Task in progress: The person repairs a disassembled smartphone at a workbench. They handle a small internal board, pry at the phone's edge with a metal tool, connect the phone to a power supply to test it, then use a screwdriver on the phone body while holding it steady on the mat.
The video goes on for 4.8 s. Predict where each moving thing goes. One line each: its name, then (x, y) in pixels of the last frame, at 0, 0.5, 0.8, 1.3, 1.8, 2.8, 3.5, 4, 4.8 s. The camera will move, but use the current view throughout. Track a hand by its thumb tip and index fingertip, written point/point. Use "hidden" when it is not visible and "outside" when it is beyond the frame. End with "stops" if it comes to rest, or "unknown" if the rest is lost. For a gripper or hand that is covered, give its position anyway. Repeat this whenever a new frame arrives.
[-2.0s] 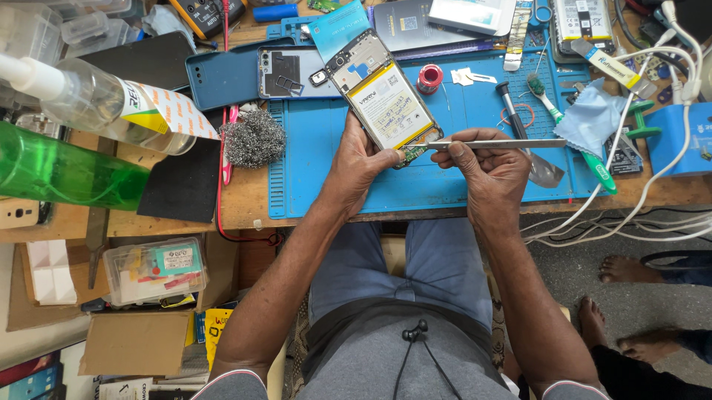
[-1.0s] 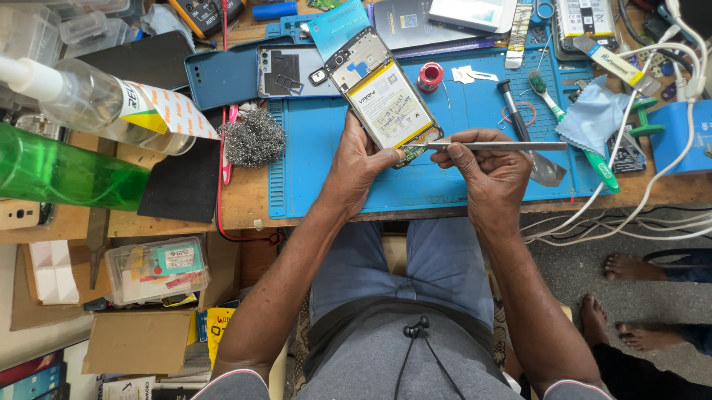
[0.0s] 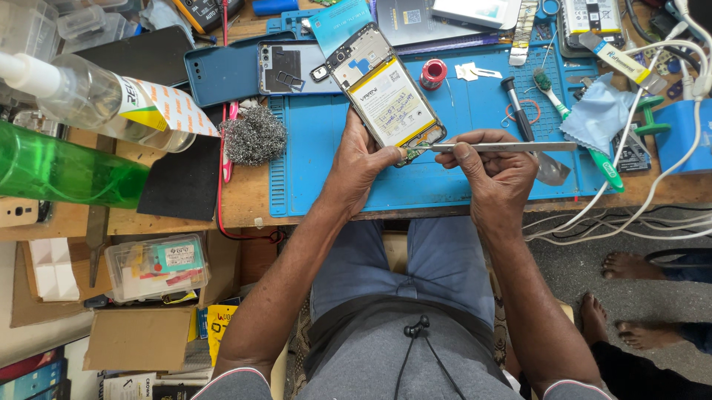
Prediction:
long metal tweezers: (497, 147) (496, 145) (494, 144) (497, 143) (496, 145) (495, 146) (495, 149) (495, 149) (519, 144)
right hand: (459, 144)/(461, 140) (457, 143)/(459, 139) (457, 143)/(458, 138) (460, 143)/(461, 138) (459, 144)/(460, 140) (457, 146)/(459, 140) (457, 147)/(459, 143) (456, 147)/(458, 143) (490, 139)/(488, 135)

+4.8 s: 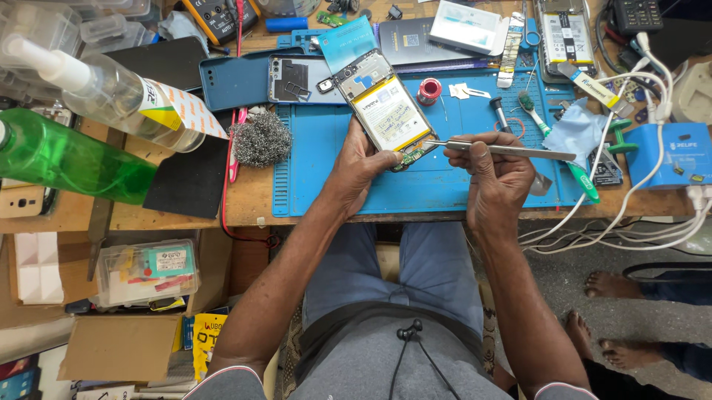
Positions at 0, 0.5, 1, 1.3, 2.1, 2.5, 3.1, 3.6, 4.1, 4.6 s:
disassembled smartphone: (385, 109) (374, 110) (351, 109) (357, 114) (364, 110) (368, 109) (347, 108) (358, 115) stops
long metal tweezers: (503, 150) (493, 143) (485, 137) stops
left hand: (400, 158)/(381, 104) (392, 153)/(382, 106) (375, 157)/(354, 108) (379, 153)/(358, 106) (390, 151)/(364, 109) (394, 152)/(369, 108) (368, 154)/(350, 97) (376, 155)/(360, 103) (378, 154)/(364, 98) (380, 149)/(368, 89)
right hand: (477, 144)/(475, 141) (491, 163)/(500, 127) (668, 244)/(657, 242) (636, 205)/(646, 191) outside outside (667, 266)/(656, 262) (559, 251)/(559, 248) (598, 262)/(597, 253) (630, 238)/(643, 232)

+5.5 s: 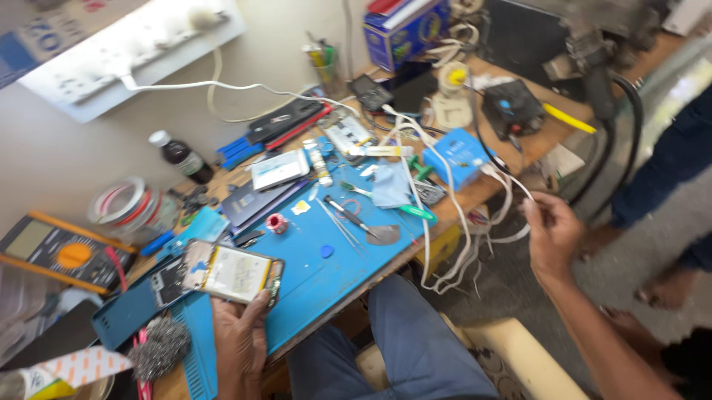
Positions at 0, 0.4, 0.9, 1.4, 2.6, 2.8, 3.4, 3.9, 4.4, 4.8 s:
disassembled smartphone: (231, 273) (234, 270) (234, 271) (233, 271) (251, 263) (259, 264) (253, 269) stops
white multi-head charging cable: (411, 124) (411, 124) (396, 125) (396, 133) (383, 236) (362, 259) (345, 272) (345, 277) stops
left hand: (265, 295)/(231, 269) (267, 293)/(236, 267) (267, 292)/(237, 268) (266, 293)/(237, 267) (275, 286)/(262, 259) (278, 284)/(269, 262) (282, 287)/(258, 267) stops
right hand: (527, 197)/(530, 189) (412, 142)/(409, 131) (352, 101)/(367, 100) (343, 97)/(356, 98) (367, 249)/(365, 230) (338, 277)/(333, 262) (311, 281)/(309, 283) (312, 290)/(310, 273) stops

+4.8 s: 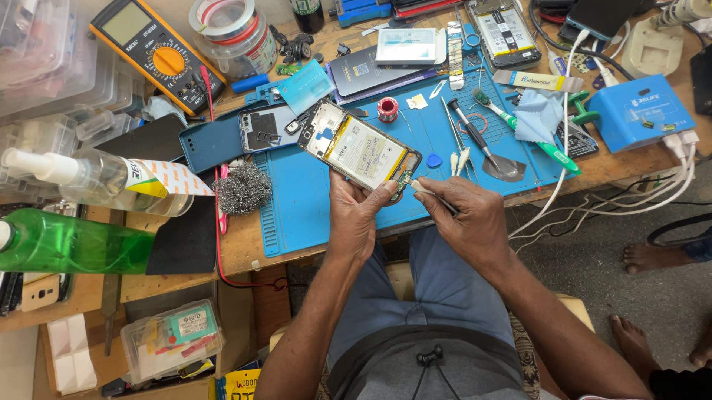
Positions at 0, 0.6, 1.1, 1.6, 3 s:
disassembled smartphone: (360, 150) (359, 147) (342, 156) (363, 161) (423, 126)
white multi-head charging cable: (443, 201) (443, 204) (448, 237) (446, 257) (443, 221)
left hand: (392, 184)/(360, 149) (390, 187)/(357, 150) (381, 209)/(342, 159) (393, 219)/(363, 164) (428, 186)/(416, 158)
right hand: (419, 196)/(422, 178) (430, 190)/(432, 171) (434, 258)/(439, 217) (442, 284)/(437, 245) (465, 181)/(478, 159)

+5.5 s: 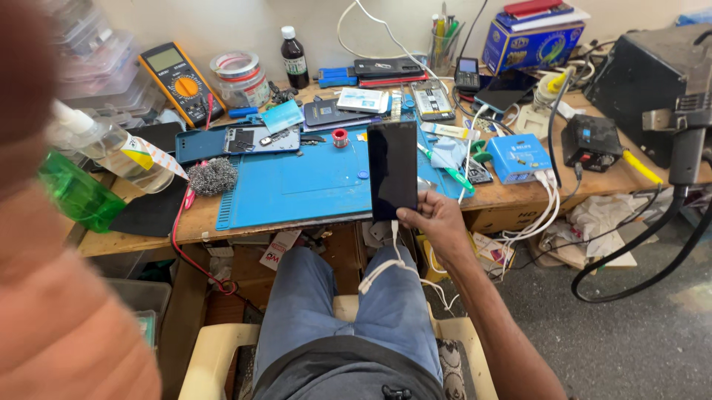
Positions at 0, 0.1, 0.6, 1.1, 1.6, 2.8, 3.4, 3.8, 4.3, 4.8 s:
disassembled smartphone: (393, 170) (392, 177) (386, 188) (389, 192) (394, 189) (395, 189) (397, 191) (393, 190) (403, 184) (406, 189)
white multi-head charging cable: (400, 264) (398, 271) (395, 271) (400, 277) (405, 276) (412, 276) (411, 274) (420, 276) hidden hidden
small circuit board: hidden hidden hidden hidden hidden hidden hidden hidden outside (644, 165)
left hand: (104, 235)/outside (120, 195)/outside (236, 85)/outside (277, 71)/outside (384, 232)/(375, 209) (399, 249)/(396, 235) outside unknown
right hand: (399, 213)/(402, 201) (398, 220)/(400, 208) (394, 224)/(395, 215) (393, 226)/(395, 216) (398, 226)/(401, 213) (401, 226)/(401, 214) (400, 224)/(402, 211) (397, 223)/(396, 209) (401, 218)/(399, 198) (399, 210)/(402, 195)

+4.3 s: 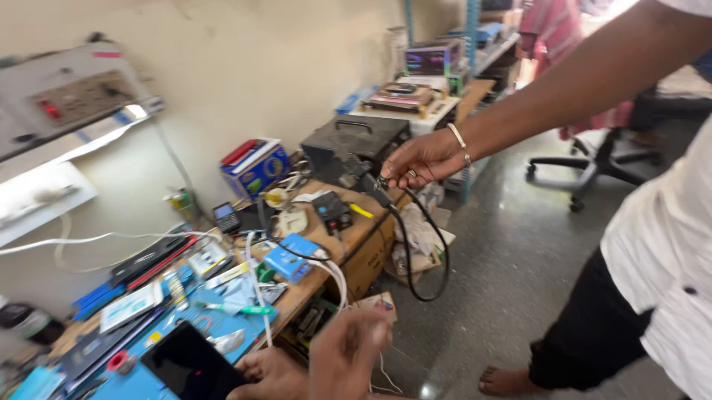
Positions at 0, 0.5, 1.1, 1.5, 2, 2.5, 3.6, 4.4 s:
small circuit board: (384, 182) (341, 222) (346, 255) (351, 263) (351, 261) (352, 267) (344, 269) (342, 271)
left hand: (379, 325)/(378, 311) (332, 226)/(329, 220) (338, 261)/(335, 251) (341, 269)/(338, 262) (345, 276)/(339, 275) (343, 275)/(336, 271) (332, 279)/(342, 280) (330, 282)/(339, 281)

